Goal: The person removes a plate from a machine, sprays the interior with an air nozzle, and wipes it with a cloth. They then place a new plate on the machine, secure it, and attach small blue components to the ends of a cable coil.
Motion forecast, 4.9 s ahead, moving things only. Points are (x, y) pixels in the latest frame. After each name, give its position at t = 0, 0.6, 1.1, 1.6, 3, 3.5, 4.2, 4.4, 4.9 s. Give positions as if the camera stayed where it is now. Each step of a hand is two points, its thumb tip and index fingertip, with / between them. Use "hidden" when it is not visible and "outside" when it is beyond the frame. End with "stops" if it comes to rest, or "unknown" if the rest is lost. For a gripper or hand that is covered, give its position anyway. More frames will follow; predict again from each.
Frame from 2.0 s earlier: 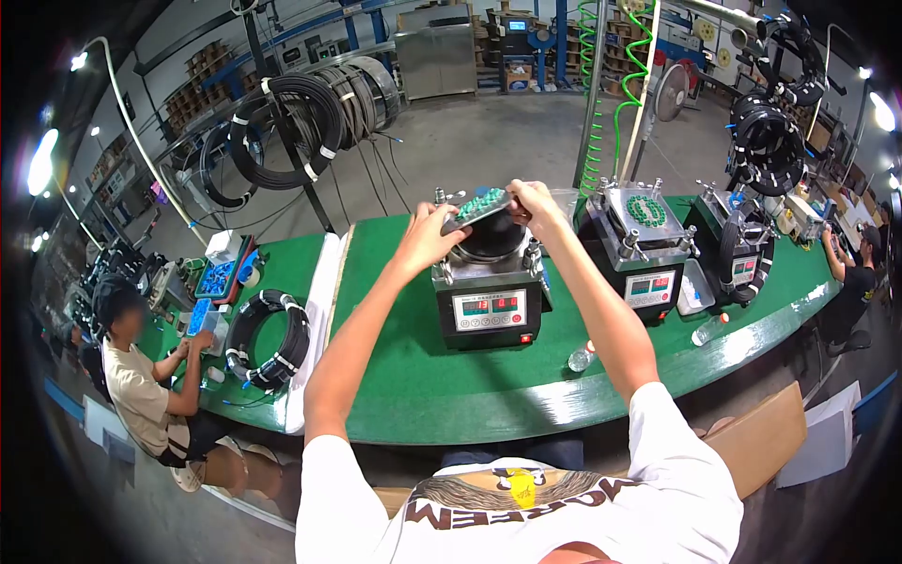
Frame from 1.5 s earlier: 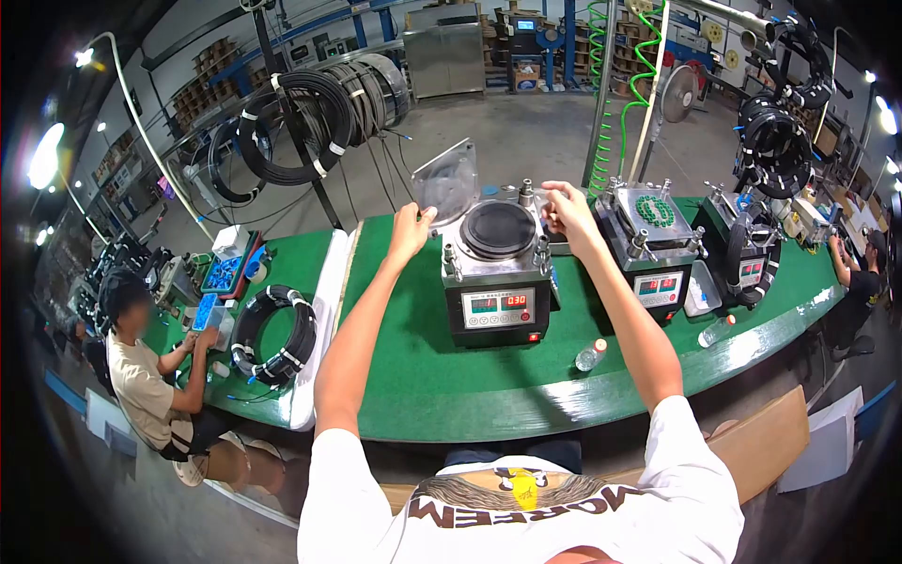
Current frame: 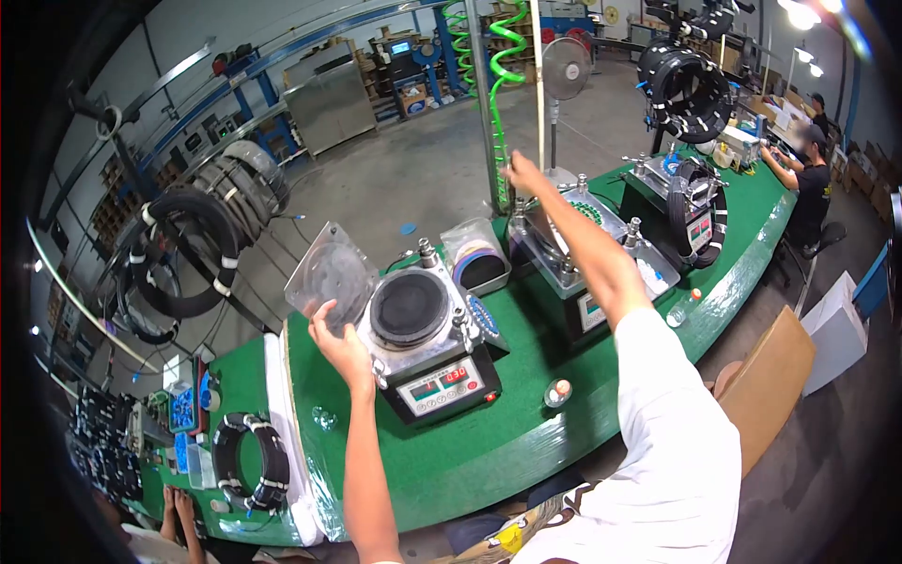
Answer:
metal air spray gun on green coiled hose: (513, 190) (527, 327) (477, 313) (397, 287) (479, 297) (465, 298) (452, 293) (457, 299) (514, 277)
dark round polishing film: (409, 305) (409, 305) (409, 305) (409, 305) (412, 300) (394, 273) (377, 270) (384, 282) (410, 300)
left hand: (348, 328)/(334, 306) (346, 326)/(332, 310) (341, 329)/(323, 310) (341, 327)/(329, 313) (412, 331)/(400, 319) (398, 302)/(400, 275) (361, 307)/(358, 277) (385, 306)/(381, 285) (416, 332)/(413, 316)
right hand: (500, 169)/(510, 162) (517, 263)/(503, 279) (453, 266)/(454, 247) (383, 235)/(385, 227) (478, 237)/(479, 221) (463, 264)/(462, 247) (453, 247)/(457, 243) (450, 258)/(455, 253) (503, 221)/(507, 226)

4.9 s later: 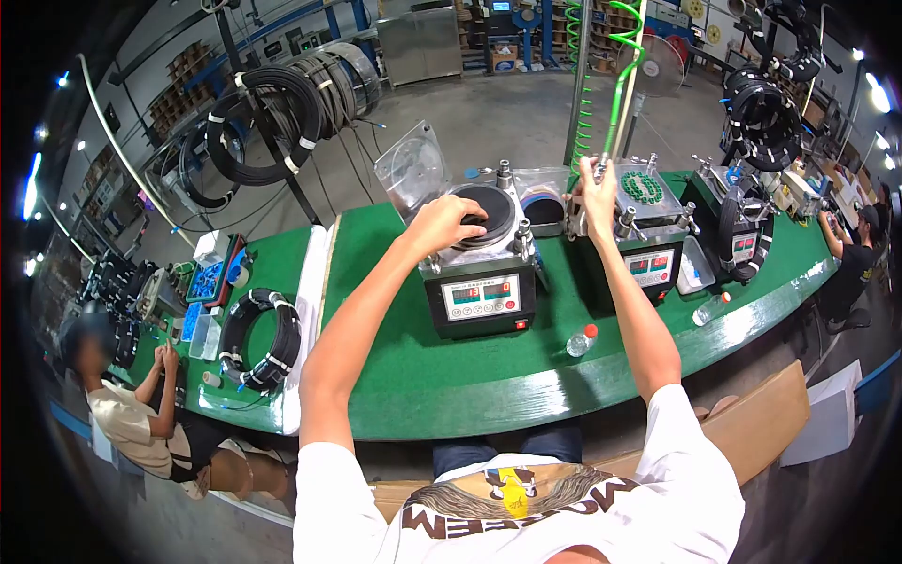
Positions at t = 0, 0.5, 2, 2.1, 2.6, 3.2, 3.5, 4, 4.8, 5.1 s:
metal air spray gun on green coiled hose: (579, 211) (565, 170) hidden hidden hidden hidden hidden hidden hidden hidden
small clear bottle with orange cap: (581, 341) (581, 341) (581, 341) (580, 340) (573, 234) (472, 206) (447, 179) (477, 201) (594, 296) (586, 346)
left hand: (482, 232)/(482, 219) (466, 198)/(466, 194) (425, 191)/(430, 189) (424, 195)/(428, 189) (417, 219)/(411, 200) (424, 219)/(411, 195) (422, 220)/(411, 196) (423, 219)/(415, 195) (420, 218)/(413, 197) (418, 218)/(405, 195)
right hand: (583, 160)/(585, 166) (560, 134)/(571, 140) (597, 349)/(587, 320) (584, 356)/(582, 326) (568, 252)/(574, 224) (475, 208)/(465, 203) (447, 180)/(445, 176) (482, 207)/(474, 202) (580, 308)/(594, 282) (574, 351)/(591, 331)

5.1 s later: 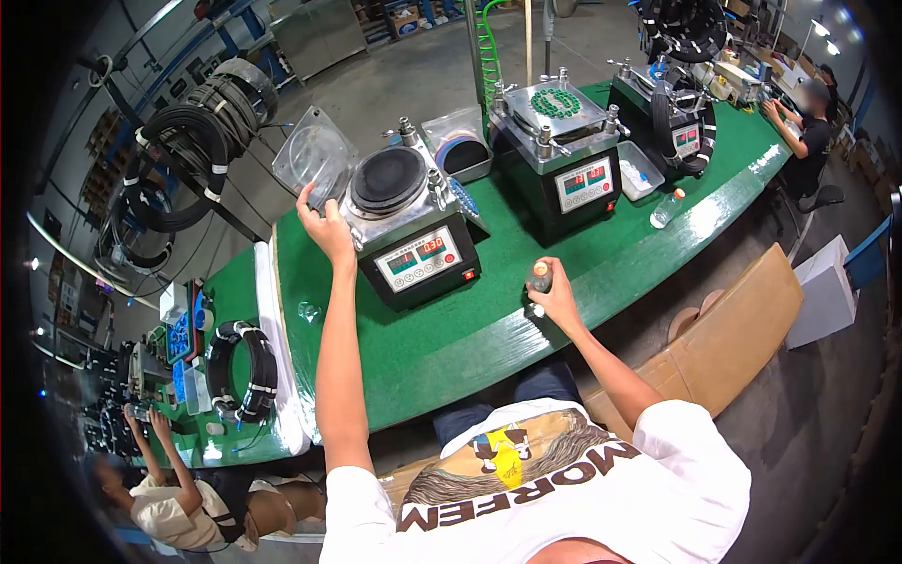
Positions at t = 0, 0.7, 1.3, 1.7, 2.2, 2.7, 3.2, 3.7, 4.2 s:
square metal plate with green connectors: (314, 157) (319, 157) (356, 132) (370, 150) (378, 169) stops
left hand: (329, 203)/(311, 185) (323, 189)/(318, 202) (317, 177)/(295, 131) (334, 178)/(312, 151) (345, 195)/(327, 174) (349, 199)/(336, 183) (360, 243)/(341, 189) (364, 210)/(350, 179) (361, 158)/(345, 139)
right hand: (530, 287)/(541, 262) (451, 175)/(446, 146) (365, 128)/(371, 112) (398, 142)/(389, 112) (405, 164)/(406, 132) (409, 167)/(415, 143) (432, 208)/(410, 172) (404, 190)/(401, 169) (394, 141)/(385, 131)

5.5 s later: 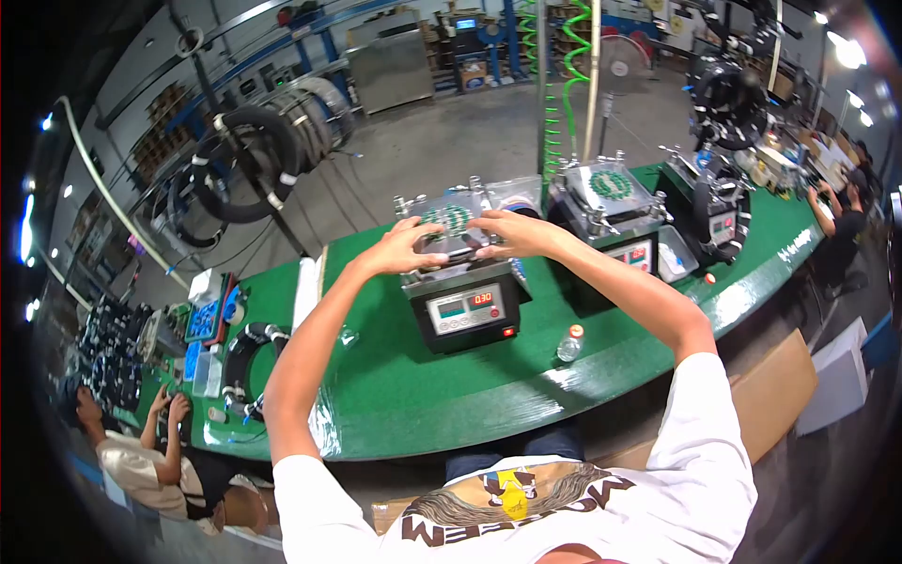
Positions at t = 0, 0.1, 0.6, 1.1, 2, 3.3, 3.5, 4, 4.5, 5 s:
left hand: (443, 263)/(441, 228) (451, 250)/(450, 221) (585, 190)/(588, 180) (678, 173)/(677, 167) (699, 147)/(689, 155) (698, 161)/(691, 165) (696, 178)/(689, 186) (694, 192)/(698, 208) (710, 205)/(699, 205) (708, 242)/(690, 240)
right hand: (478, 258)/(469, 225) (499, 255)/(490, 224) (643, 194)/(636, 185) (725, 176)/(721, 175) (727, 145)/(716, 152) (732, 150)/(716, 160) (736, 161)/(720, 170) (746, 177)/(736, 197) (751, 201)/(742, 203) (740, 222)/(743, 212)

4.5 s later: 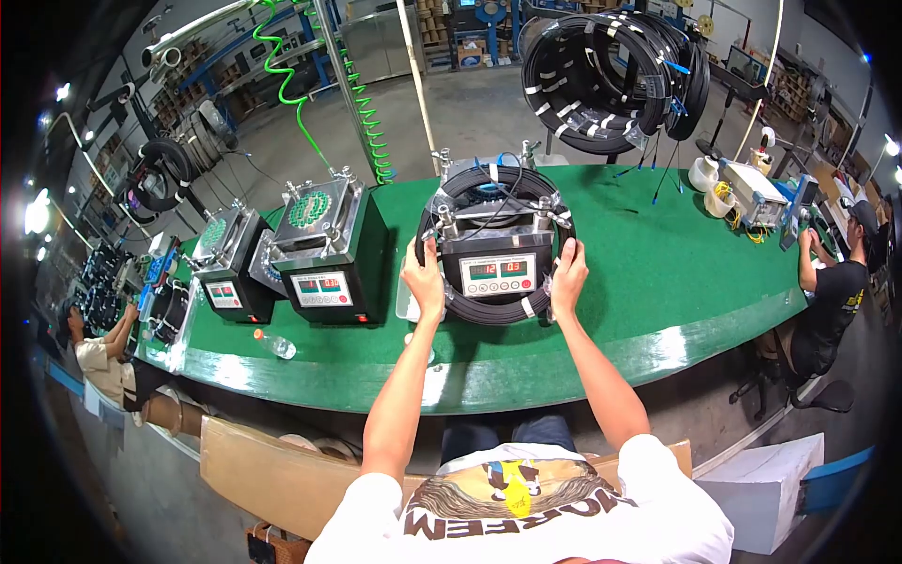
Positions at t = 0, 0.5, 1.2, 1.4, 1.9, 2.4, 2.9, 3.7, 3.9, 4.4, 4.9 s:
left hand: (429, 241)/(425, 239) (457, 290)/(430, 280) (430, 205)/(424, 185) (428, 219)/(427, 205) (428, 221)/(426, 205) (429, 222)/(426, 207) (429, 221)/(424, 206) (429, 221)/(422, 207) (431, 221)/(421, 206) (406, 175)/(420, 187) (442, 144)/(441, 154)
right hand: (571, 242)/(569, 240) (551, 271)/(571, 255) (562, 202)/(560, 188) (565, 202)/(560, 188) (541, 140)/(533, 151) (537, 139)/(532, 139) (529, 140)/(528, 137) (507, 149)/(500, 142) (537, 156)/(531, 155) (562, 210)/(558, 188) (562, 210)/(558, 190)

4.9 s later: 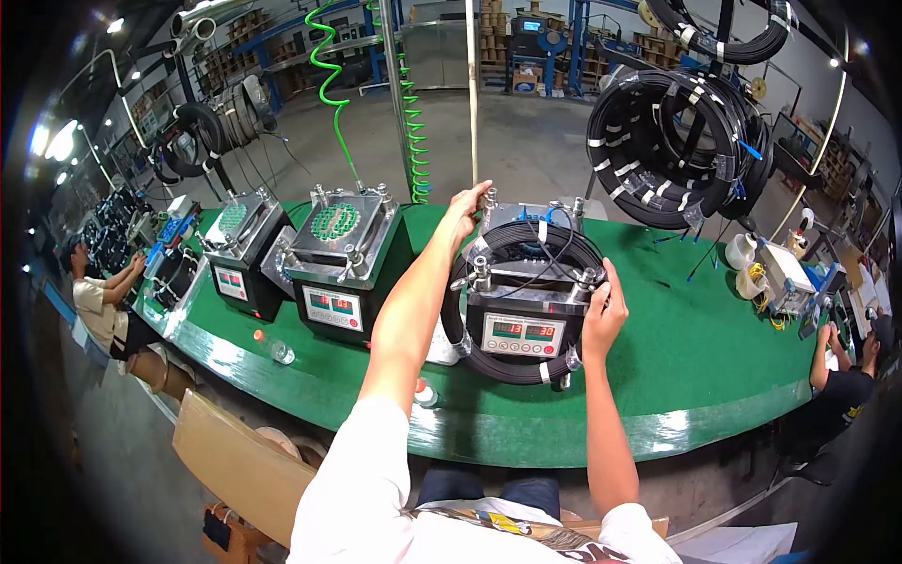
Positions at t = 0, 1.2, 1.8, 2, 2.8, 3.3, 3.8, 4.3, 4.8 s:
left hand: (490, 181)/(486, 191) (491, 172)/(514, 197) (466, 290)/(464, 260) (460, 287)/(459, 275) (505, 311)/(502, 300) (467, 286)/(463, 266) (485, 283)/(462, 249) stops
right hand: (606, 286)/(606, 263) (609, 286)/(611, 262) (600, 285)/(610, 263) (596, 307)/(615, 286) (594, 327)/(616, 308) (607, 293)/(608, 307) (601, 300)/(614, 289) (583, 300)/(597, 302) (582, 247)/(590, 242)

